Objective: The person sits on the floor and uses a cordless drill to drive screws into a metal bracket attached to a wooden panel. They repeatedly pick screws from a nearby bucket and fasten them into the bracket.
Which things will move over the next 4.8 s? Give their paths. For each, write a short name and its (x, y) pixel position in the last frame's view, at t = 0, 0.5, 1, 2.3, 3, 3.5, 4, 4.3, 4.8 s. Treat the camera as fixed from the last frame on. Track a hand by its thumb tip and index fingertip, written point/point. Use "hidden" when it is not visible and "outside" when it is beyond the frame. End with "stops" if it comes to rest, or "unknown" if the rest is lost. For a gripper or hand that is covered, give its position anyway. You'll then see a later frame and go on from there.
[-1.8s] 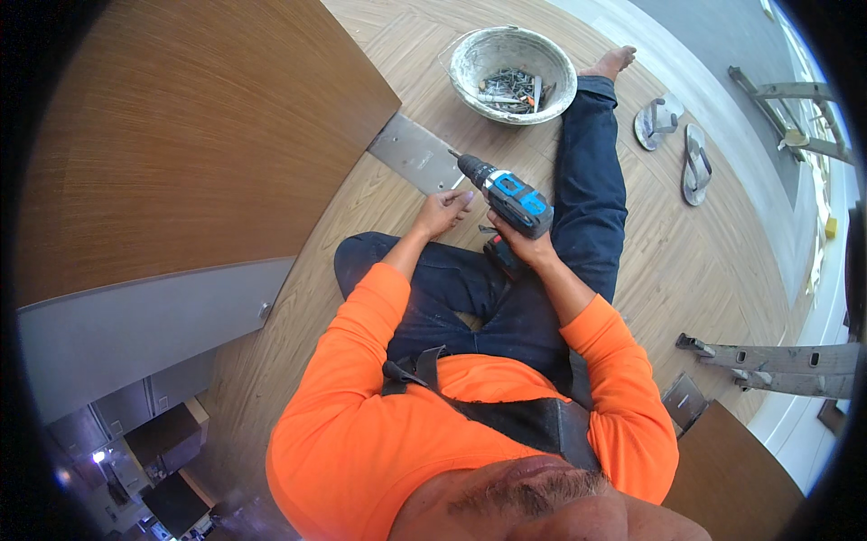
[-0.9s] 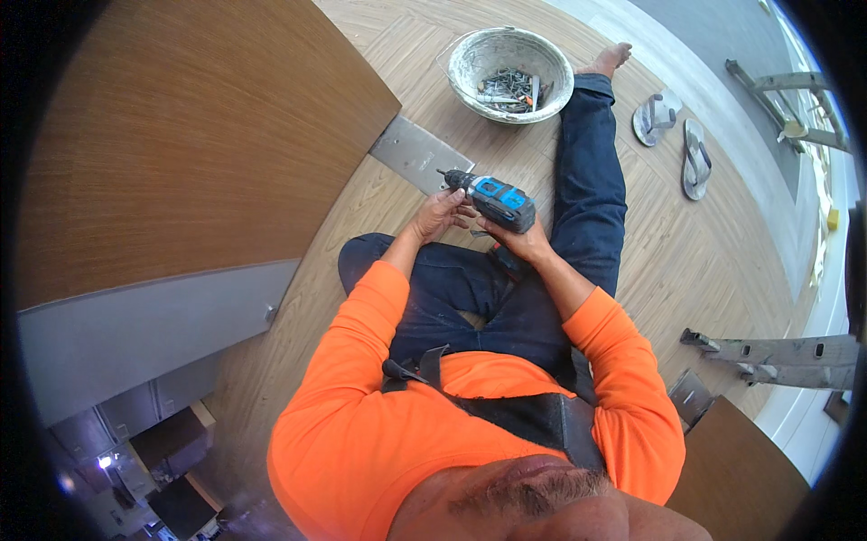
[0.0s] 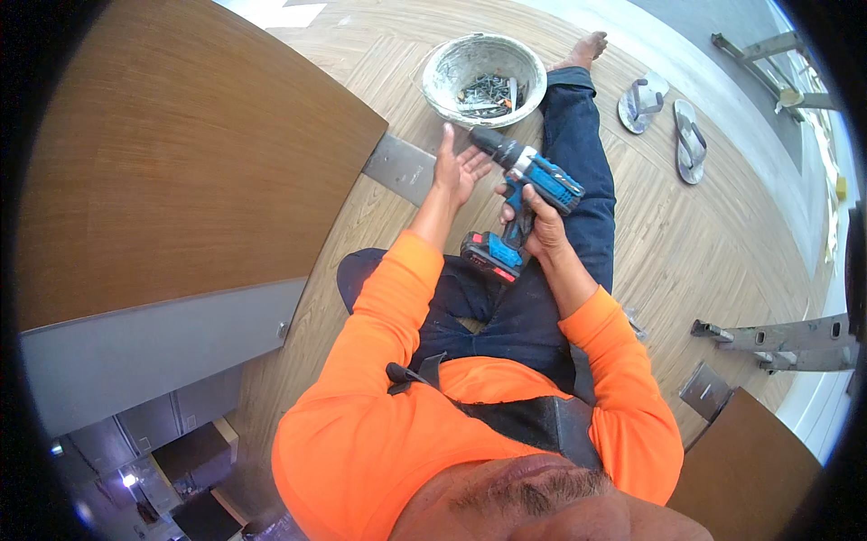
blue and black cordless drill: (531, 189) (545, 179) (587, 191) (446, 270) (439, 276) (439, 278) (438, 279) (441, 276) (457, 265)
white bucket of screws: (484, 81) (483, 80) (485, 140) (485, 154) stops
left hand: (446, 127)/(465, 138) (477, 114)/(477, 114) (445, 167)/(447, 162) (389, 229)/(432, 225) (404, 216)/(456, 216) (404, 215)/(462, 215) (403, 214)/(463, 214) (407, 211)/(464, 213) (420, 204)/(469, 209)
right hand: (528, 188)/(508, 176) (562, 189)/(522, 165) (616, 218)/(563, 165) (468, 304)/(443, 263) (494, 197)/(487, 190) (524, 169)/(515, 167) (509, 163)/(510, 161) (512, 158)/(511, 157) (519, 153)/(522, 150)

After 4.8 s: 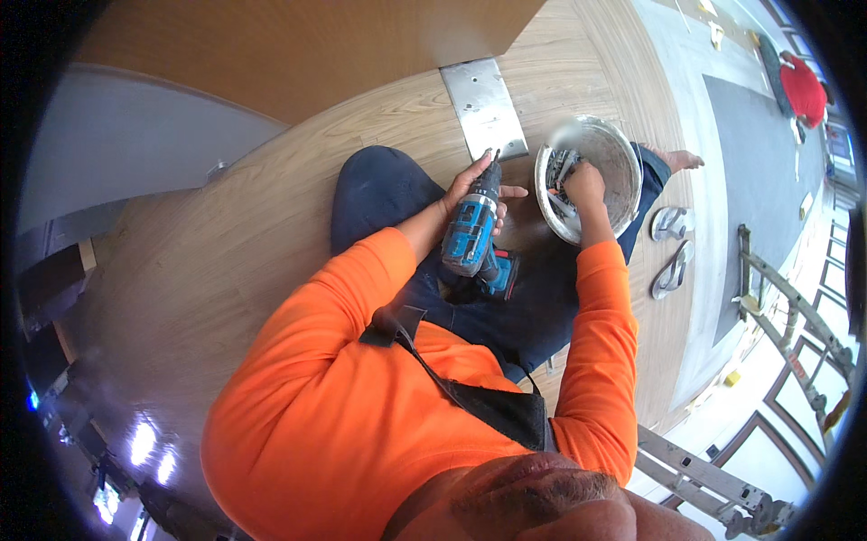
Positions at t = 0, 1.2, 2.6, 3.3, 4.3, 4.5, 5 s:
blue and black cordless drill: (473, 233) (480, 237) (463, 240) (458, 238) stops
small metal screw: hidden (511, 202) (490, 143) hidden hidden hidden hidden
left hand: (481, 152)/(522, 196) (487, 162)/(508, 197) (467, 159)/(492, 198) (464, 155)/(490, 193) stops
right hand: (571, 175)/(572, 173) (517, 205)/(515, 199) (486, 158)/(491, 146) (481, 154)/(484, 150) (478, 150)/(483, 145) stops

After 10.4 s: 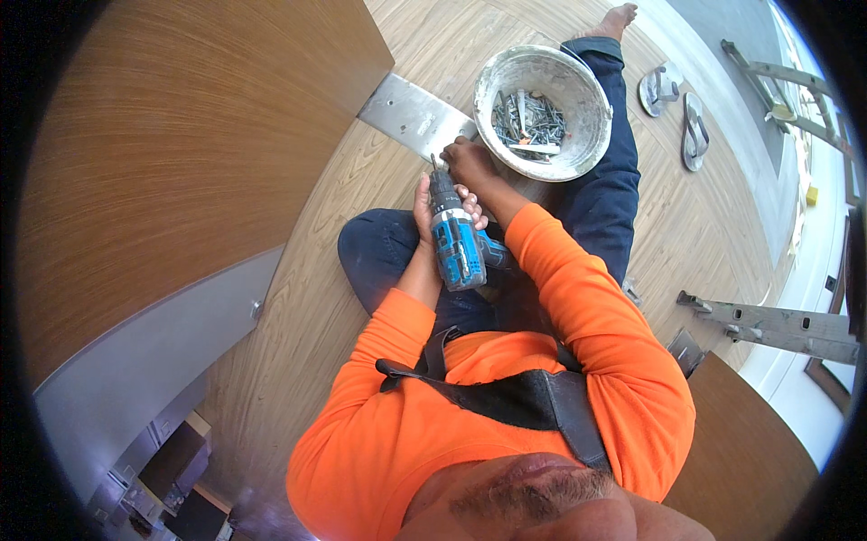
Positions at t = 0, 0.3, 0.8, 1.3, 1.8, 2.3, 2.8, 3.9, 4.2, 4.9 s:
blue and black cordless drill: (458, 246) (458, 246) (460, 245) (461, 245) (463, 242) (465, 238) (522, 177) (505, 137) (501, 135) (488, 126)
left hand: (421, 176)/(461, 193) (420, 177)/(461, 193) (420, 177)/(461, 192) (421, 176)/(462, 193) (422, 173)/(464, 190) (420, 176)/(458, 190) (454, 154)/(504, 145) (457, 130)/(501, 122) (454, 129)/(497, 122) (442, 128)/(480, 118)
right hand: (443, 155)/(448, 157) (443, 157)/(447, 156) (446, 155)/(446, 151) (444, 155)/(450, 151) (460, 156)/(462, 141) (466, 145)/(473, 133) (520, 228)/(509, 162) (492, 166)/(491, 147) (486, 163)/(486, 147) (482, 153)/(484, 139)

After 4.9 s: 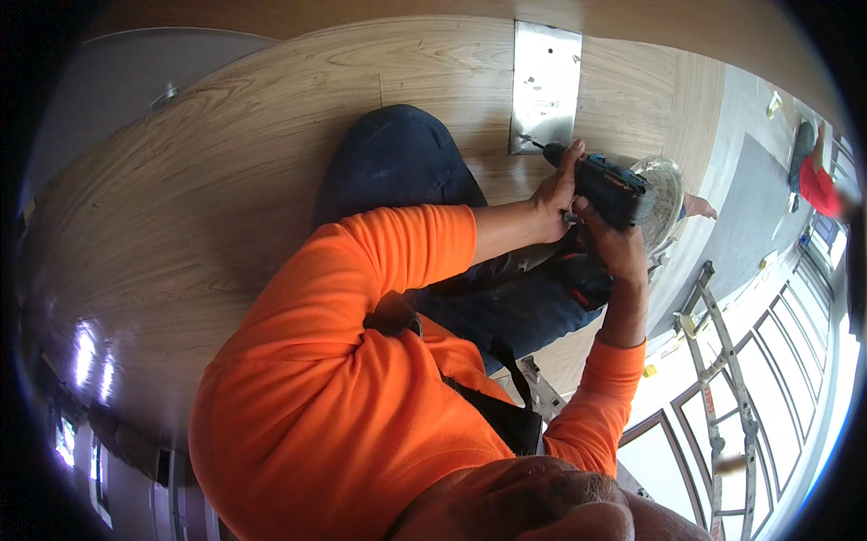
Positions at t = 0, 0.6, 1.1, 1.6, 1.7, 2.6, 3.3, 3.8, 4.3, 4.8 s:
blue and black cordless drill: (607, 189) (607, 182) (605, 201) (592, 236) (594, 243) (593, 240) (587, 240) (584, 211) (589, 200) (596, 195)
left hand: (577, 137)/(600, 167) (572, 132)/(603, 164) (577, 144)/(600, 182) (524, 144)/(559, 170) (523, 141)/(551, 161) (530, 147)/(546, 160) (530, 147)/(548, 157) (523, 143)/(543, 146) (527, 138)/(561, 150) (569, 141)/(597, 170)
right hand: (583, 201)/(587, 185) (582, 197)/(586, 174) (579, 212)/(587, 192) (569, 242)/(576, 227) (569, 247)/(575, 232) (566, 247)/(573, 231) (560, 245)/(569, 226) (557, 224)/(569, 200) (565, 212)/(575, 183) (570, 210)/(576, 181)

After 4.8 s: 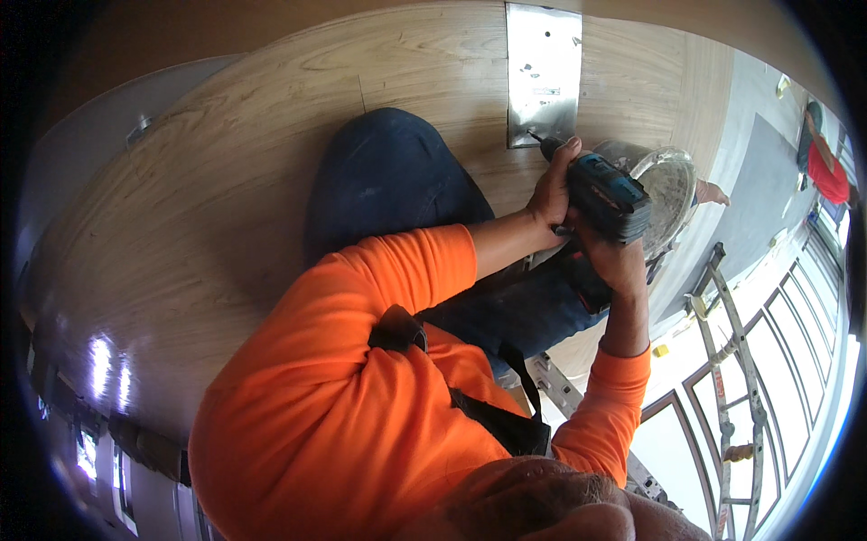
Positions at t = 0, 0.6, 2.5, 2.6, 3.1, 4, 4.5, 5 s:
blue and black cordless drill: (603, 195) (603, 194) (603, 187) (601, 187) (605, 185) (599, 165) (577, 123) (564, 96)
left hand: (573, 136)/(604, 165) (570, 134)/(605, 164) (566, 129)/(607, 161) (561, 127)/(607, 159) (561, 126)/(609, 158) (554, 118)/(598, 140) (579, 74)/(581, 73) (539, 42)/(576, 59)
right hand: (575, 211)/(581, 180) (574, 209)/(580, 176) (573, 199)/(578, 164) (574, 201)/(577, 165) (574, 202)/(577, 170) (573, 188)/(578, 156) (565, 155)/(580, 149) (561, 145)/(570, 135)

